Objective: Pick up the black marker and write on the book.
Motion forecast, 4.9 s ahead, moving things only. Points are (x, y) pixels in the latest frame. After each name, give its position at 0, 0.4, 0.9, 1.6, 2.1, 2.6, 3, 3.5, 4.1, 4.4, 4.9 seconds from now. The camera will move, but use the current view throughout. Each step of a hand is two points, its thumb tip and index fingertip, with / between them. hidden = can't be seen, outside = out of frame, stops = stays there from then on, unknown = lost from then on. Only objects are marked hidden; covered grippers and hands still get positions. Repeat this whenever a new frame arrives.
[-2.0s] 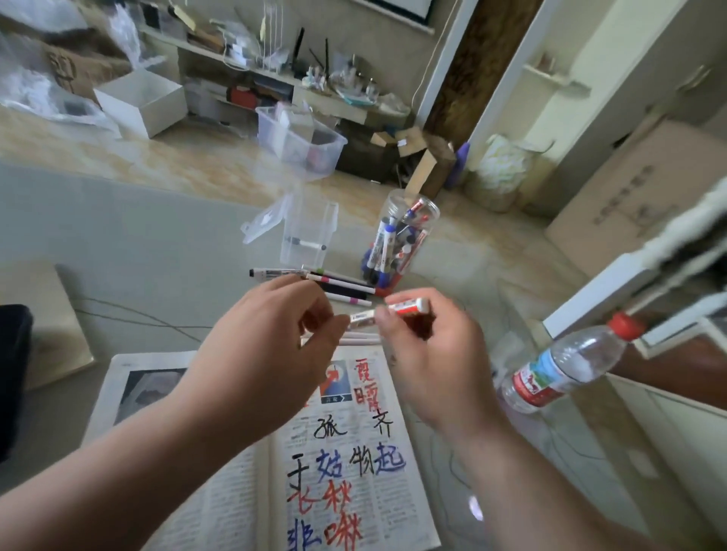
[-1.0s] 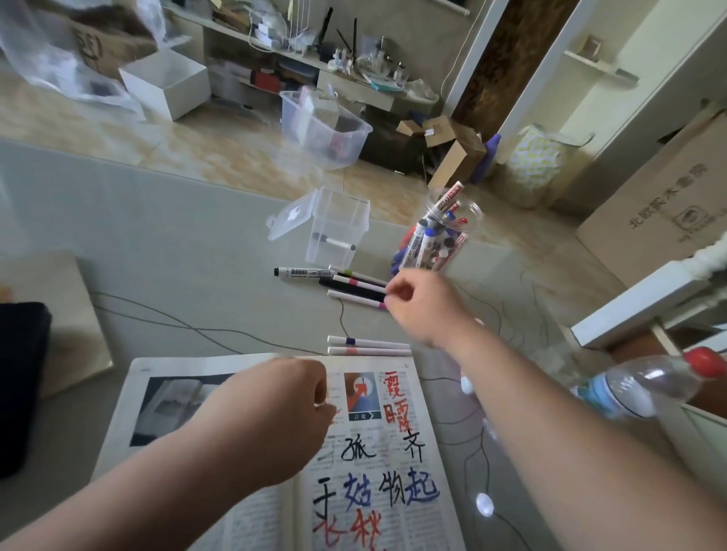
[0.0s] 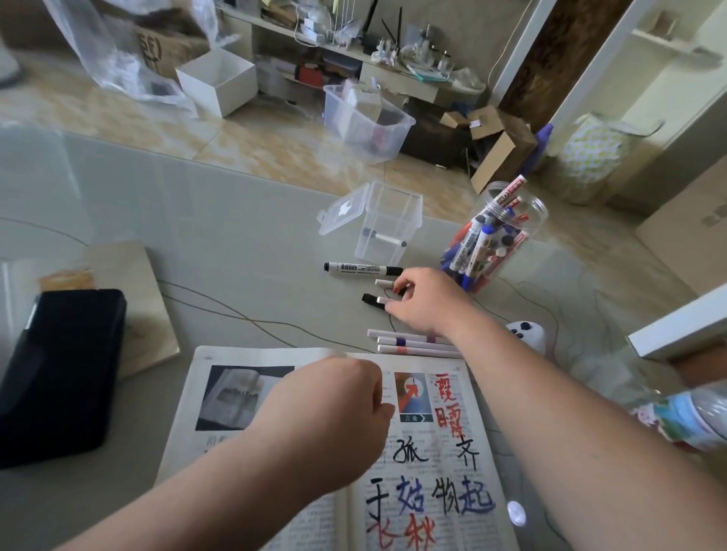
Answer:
black marker with red ends: hidden (421, 295) (501, 412) hidden outside outside outside outside outside outside outside
left hand: (393, 389)/(371, 398) (394, 392)/(372, 399) (459, 441)/(431, 389) outside outside/(431, 485) outside/(404, 469) outside/(399, 469) outside/(398, 469) outside/(398, 470) outside/(397, 469) outside/(398, 469)
right hand: (389, 299)/(393, 290) (438, 304)/(424, 289) (436, 373)/(455, 381) outside (503, 537)/(511, 537) (490, 531)/(494, 523) (478, 534)/(494, 540) (479, 531)/(489, 531) (497, 532)/(500, 524) (486, 534)/(496, 531) (479, 538)/(494, 544)

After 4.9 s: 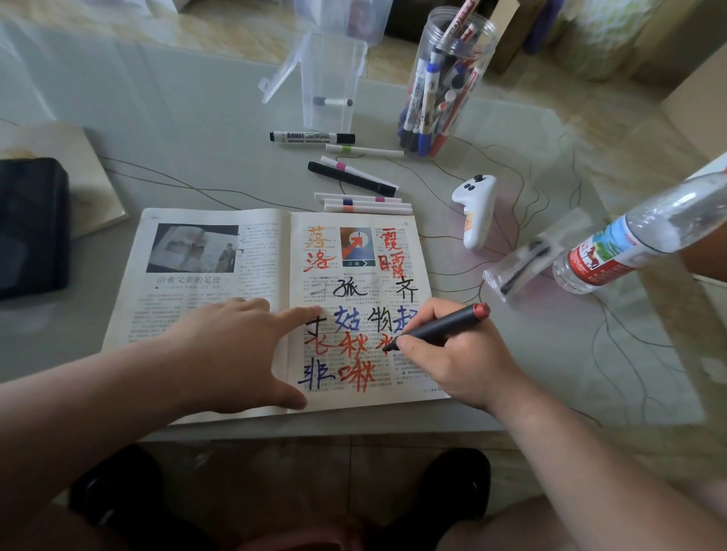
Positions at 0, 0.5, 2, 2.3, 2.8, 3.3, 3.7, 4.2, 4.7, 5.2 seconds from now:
black marker with red ends: (438, 328) (455, 306) (353, 264) (334, 296) (351, 241) (504, 32) (480, 2) (477, 22) (474, 39) (474, 39)
all-black marker: (352, 178) (352, 178) (352, 178) (352, 178) (352, 178) (352, 178) (352, 178) (352, 178) (352, 178) (342, 168)
left hand: (321, 396)/(330, 294) (363, 385)/(352, 237) (299, 251)/(268, 275) (269, 207)/(260, 261) (305, 176)/(288, 232) (315, 193)/(297, 214) (317, 186)/(293, 208) (317, 194)/(292, 216) (314, 206)/(287, 225) (298, 219)/(276, 234)
right hand: (398, 339)/(409, 341) (403, 316)/(408, 312) (361, 264)/(359, 244) (313, 301)/(313, 294) (372, 227)/(370, 215) outside outside (470, 5)/(457, 15) (372, 176)/(370, 172) (357, 173)/(359, 170)

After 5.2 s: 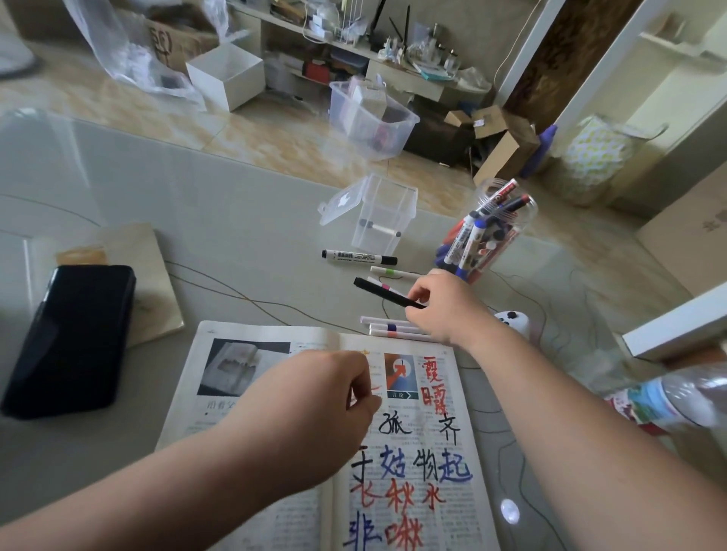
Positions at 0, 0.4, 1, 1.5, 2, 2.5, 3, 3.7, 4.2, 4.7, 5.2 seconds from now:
all-black marker: (390, 294) (498, 445) outside (537, 516) (491, 521) (491, 521) (493, 520) (499, 515) (498, 513) (497, 518) (498, 510)
left hand: (382, 379)/(359, 393) (418, 432)/(414, 424) outside outside/(418, 471) outside/(403, 464) outside/(396, 458) outside/(395, 462) outside/(395, 461) outside/(390, 459) stops
right hand: (407, 305)/(408, 302) (473, 467)/(474, 457) outside (510, 520)/(493, 512) (450, 529)/(460, 530) (451, 527)/(462, 530) (451, 529)/(463, 533) (456, 525)/(472, 528) (459, 516)/(471, 522) (456, 529)/(472, 538) (460, 515)/(472, 521)

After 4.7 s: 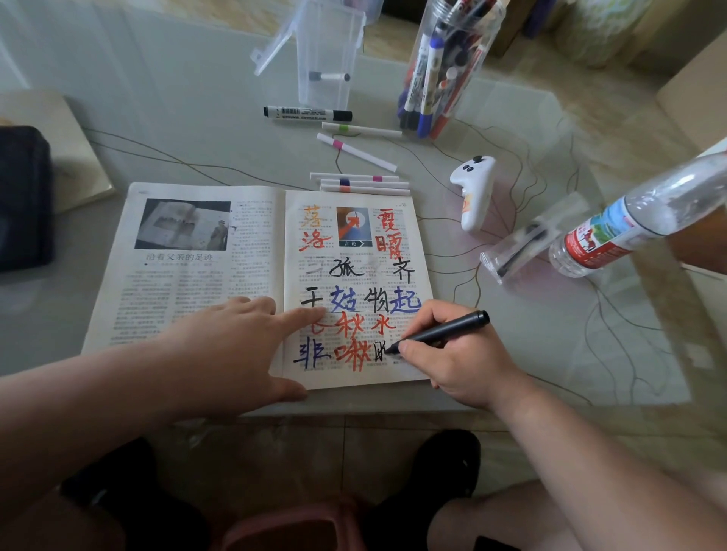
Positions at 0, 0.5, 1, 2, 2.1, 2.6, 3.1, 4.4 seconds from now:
all-black marker: (438, 332) (441, 326) (441, 328) (446, 326) (448, 312) (411, 253) (394, 247) (336, 264)
left hand: (324, 383)/(334, 289) (323, 382)/(335, 292) (322, 382)/(334, 291) (326, 383)/(336, 284) (336, 378)/(339, 263) (360, 346)/(358, 225) (317, 274)/(322, 275) (289, 185)/(265, 249)
right hand: (399, 344)/(411, 345) (404, 333)/(414, 335) (399, 338)/(412, 340) (408, 341)/(421, 342) (408, 327)/(416, 329) (368, 265)/(359, 263) (346, 264)/(353, 253) (328, 280)/(328, 260)

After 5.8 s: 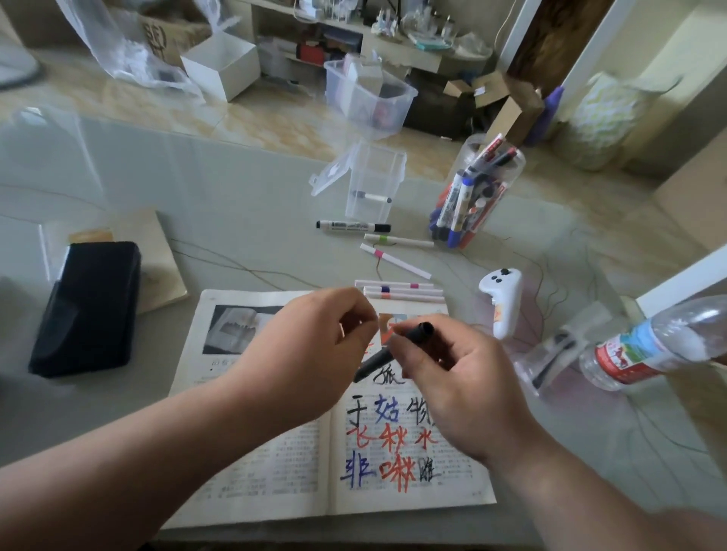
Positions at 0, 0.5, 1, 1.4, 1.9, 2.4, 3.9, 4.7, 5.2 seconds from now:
all-black marker: (393, 351) (498, 191) (499, 147) stops
white marker with black cap: (353, 226) (353, 226) (353, 226) (353, 226) (339, 223) (366, 253) (510, 422) stops
left hand: (375, 316)/(374, 330) (385, 232)/(405, 230) (350, 221)/(362, 215) (320, 227)/(328, 224) (310, 247)/(313, 252) (344, 305)/(337, 293) (384, 492)/(398, 387) stops
right hand: (392, 341)/(390, 344) (530, 161)/(524, 156) (530, 122)/(510, 129) (410, 241)/(402, 242) (356, 229)/(343, 227) (362, 243)/(380, 242) (463, 426)/(472, 425) (466, 418)/(480, 426) (465, 420)/(478, 428)

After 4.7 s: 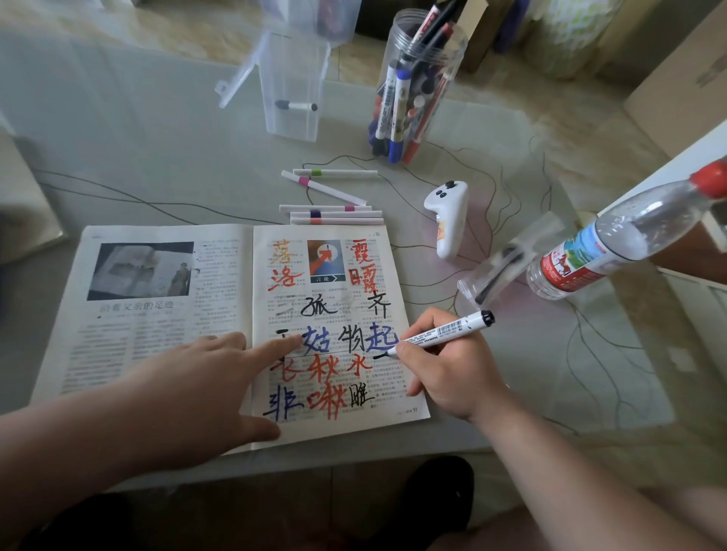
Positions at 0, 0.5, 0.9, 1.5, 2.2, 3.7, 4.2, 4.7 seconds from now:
white marker with black cap: (441, 334) (440, 342) (433, 346) (431, 351) (456, 351) hidden hidden hidden
left hand: (298, 423)/(313, 317) (298, 422)/(313, 317) (297, 424)/(312, 318) (297, 424)/(312, 319) (300, 433)/(315, 318) (262, 289)/(213, 345) (171, 197)/(216, 253) (174, 169)/(194, 154)
right hand: (397, 343)/(410, 349) (395, 344)/(407, 351) (393, 353)/(404, 356) (391, 360)/(402, 365) (403, 343)/(414, 347) (328, 338)/(338, 314) (279, 338)/(284, 322) (295, 268)/(318, 254)

